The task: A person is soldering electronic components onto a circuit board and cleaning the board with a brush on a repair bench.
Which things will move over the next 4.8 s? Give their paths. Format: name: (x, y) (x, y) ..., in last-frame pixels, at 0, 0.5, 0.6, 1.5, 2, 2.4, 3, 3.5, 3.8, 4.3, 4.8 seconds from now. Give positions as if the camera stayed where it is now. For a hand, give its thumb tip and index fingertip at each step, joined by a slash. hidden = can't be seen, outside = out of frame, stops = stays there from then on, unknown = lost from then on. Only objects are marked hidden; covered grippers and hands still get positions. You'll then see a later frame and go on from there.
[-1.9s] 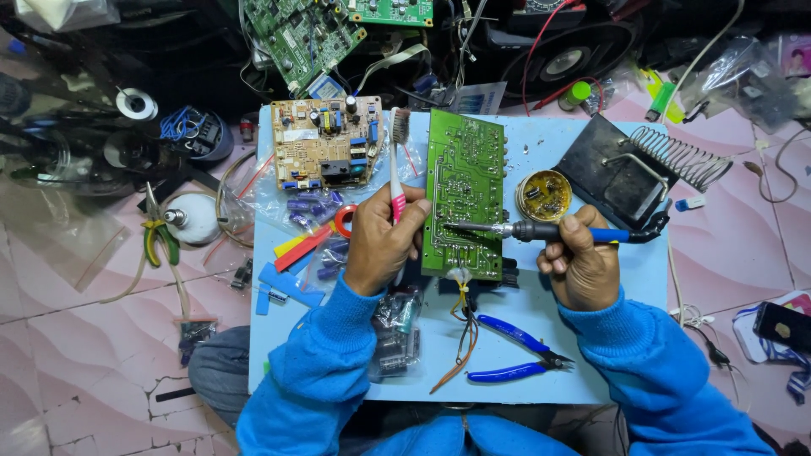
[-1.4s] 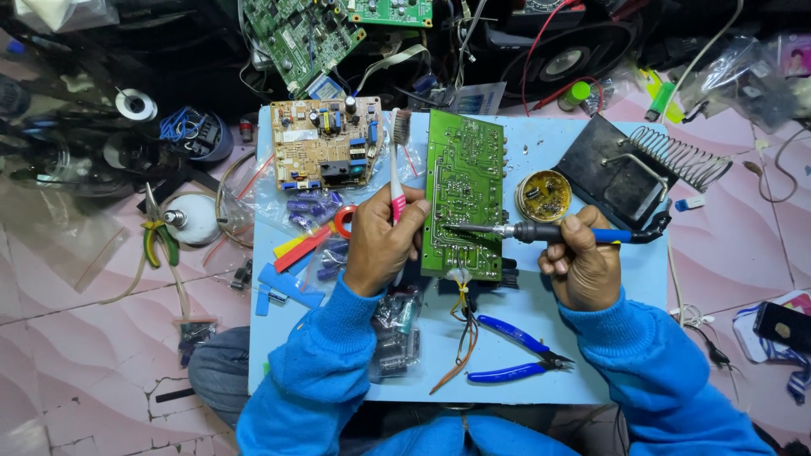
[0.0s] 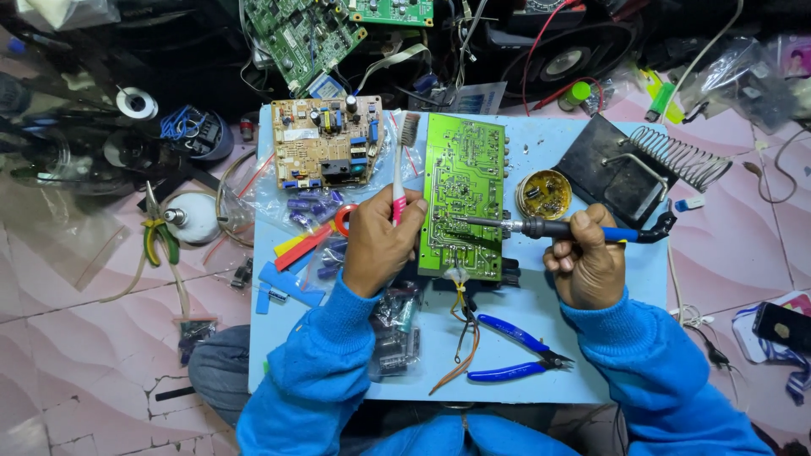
pink and white toothbrush: (398, 185) (373, 187) (304, 178) (330, 196) (407, 195) (405, 189) (405, 193) stops
blue and black soldering iron: (559, 229) (565, 227) (564, 225) (563, 226) (569, 225) (586, 224) (575, 228) (577, 233) (571, 233) (567, 236) (564, 235)
left hand: (419, 205)/(425, 207) (393, 197)/(397, 193) (331, 191)/(342, 180) (354, 205)/(354, 202) (426, 217)/(422, 224) (429, 205)/(430, 215) (430, 208)/(431, 219) (433, 214)/(432, 225) stops
right hand: (584, 213)/(585, 236) (590, 208)/(587, 229) (591, 207)/(588, 228) (592, 208)/(586, 229) (597, 208)/(585, 223) (617, 210)/(601, 216) (608, 213)/(591, 222) (606, 213)/(597, 229) (600, 217)/(593, 228) (593, 217)/(587, 230) (589, 218)/(587, 229)

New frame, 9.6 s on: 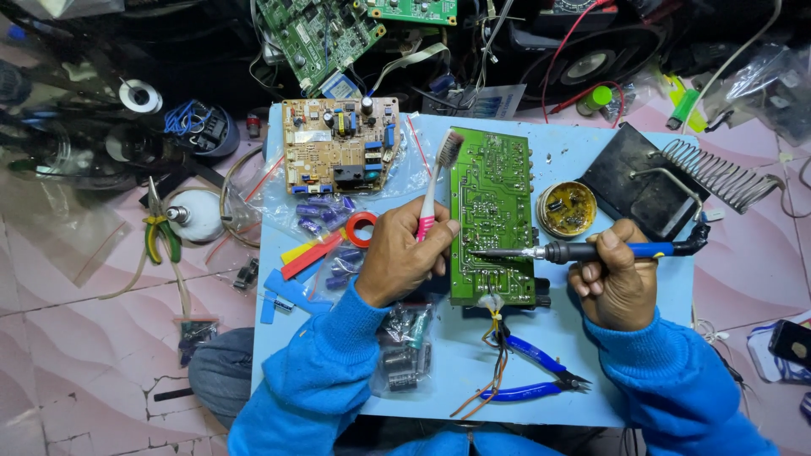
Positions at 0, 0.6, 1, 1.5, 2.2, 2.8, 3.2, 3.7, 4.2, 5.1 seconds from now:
pink and white toothbrush: (428, 205) (426, 208) (417, 214) (395, 269) (392, 274) (406, 311) (398, 301) (416, 304) (393, 281) (392, 278)
blue and black soldering iron: (583, 252) (582, 250) (583, 250) (589, 247) (585, 254) (585, 253) (584, 253) (610, 254) (612, 251) (605, 251)
left hand: (453, 229)/(450, 233) (448, 225)/(446, 238) (441, 229)/(441, 223) (394, 296)/(390, 249) (391, 295)/(387, 266) (403, 327)/(404, 298) (396, 319)/(392, 291) (415, 320)/(410, 290) (390, 305)/(380, 275) (394, 294)/(386, 254)
right hand: (613, 235)/(612, 250) (610, 232)/(599, 246) (607, 236)/(608, 246) (615, 233)/(609, 240) (604, 239)/(602, 246) (604, 241)/(600, 246) (602, 241)/(599, 246) (634, 241)/(630, 249) (640, 237)/(636, 249) (630, 236)/(624, 246)

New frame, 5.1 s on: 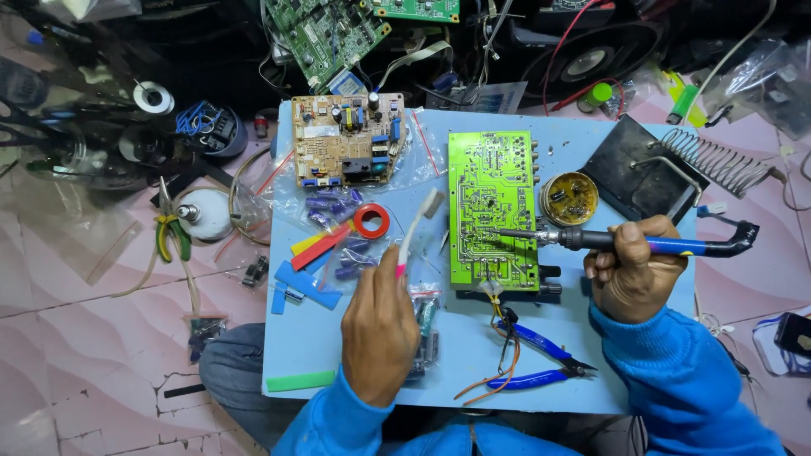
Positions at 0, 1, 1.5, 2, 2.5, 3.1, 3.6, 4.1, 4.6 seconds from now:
green circuit board: (492, 212) (497, 210) stops
pink and white toothbrush: (403, 257) (428, 267) stops
blue and black soldering iron: (610, 241) (610, 237) (605, 236) (603, 238) (603, 241) (603, 241) (601, 241) (605, 242) (669, 225)
left hand: (400, 284)/(393, 244) (458, 198)/(450, 200) (471, 209)/(460, 211) (475, 211)/(464, 215) (474, 212)/(463, 216) (474, 211)/(463, 215) (474, 211)/(464, 215) (474, 210)/(462, 216) (467, 210)/(457, 214)
right hand: (635, 225)/(628, 235) (636, 221)/(624, 230) (633, 218)/(623, 232) (632, 220)/(626, 234) (629, 221)/(626, 238) (633, 222)/(628, 237) (629, 223)/(626, 238) (636, 223)/(630, 241) (711, 213)/(699, 227)

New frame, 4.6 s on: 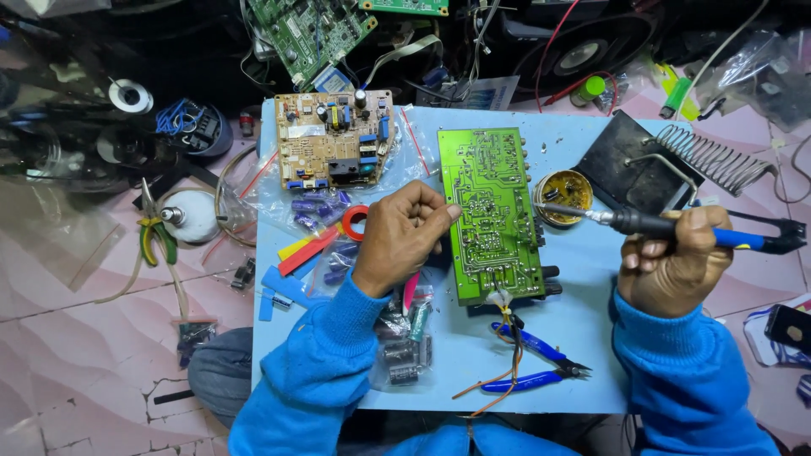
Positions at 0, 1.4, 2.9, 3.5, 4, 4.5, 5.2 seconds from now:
blue and black soldering iron: (660, 225) (671, 227) (638, 237) (592, 245) (588, 249) stops
right hand: (702, 214)/(691, 227) (695, 213)/(701, 225) (679, 221)/(653, 222) (617, 237)/(603, 234) (607, 240)/(599, 236) (603, 241)/(592, 239) (604, 241)/(592, 237)

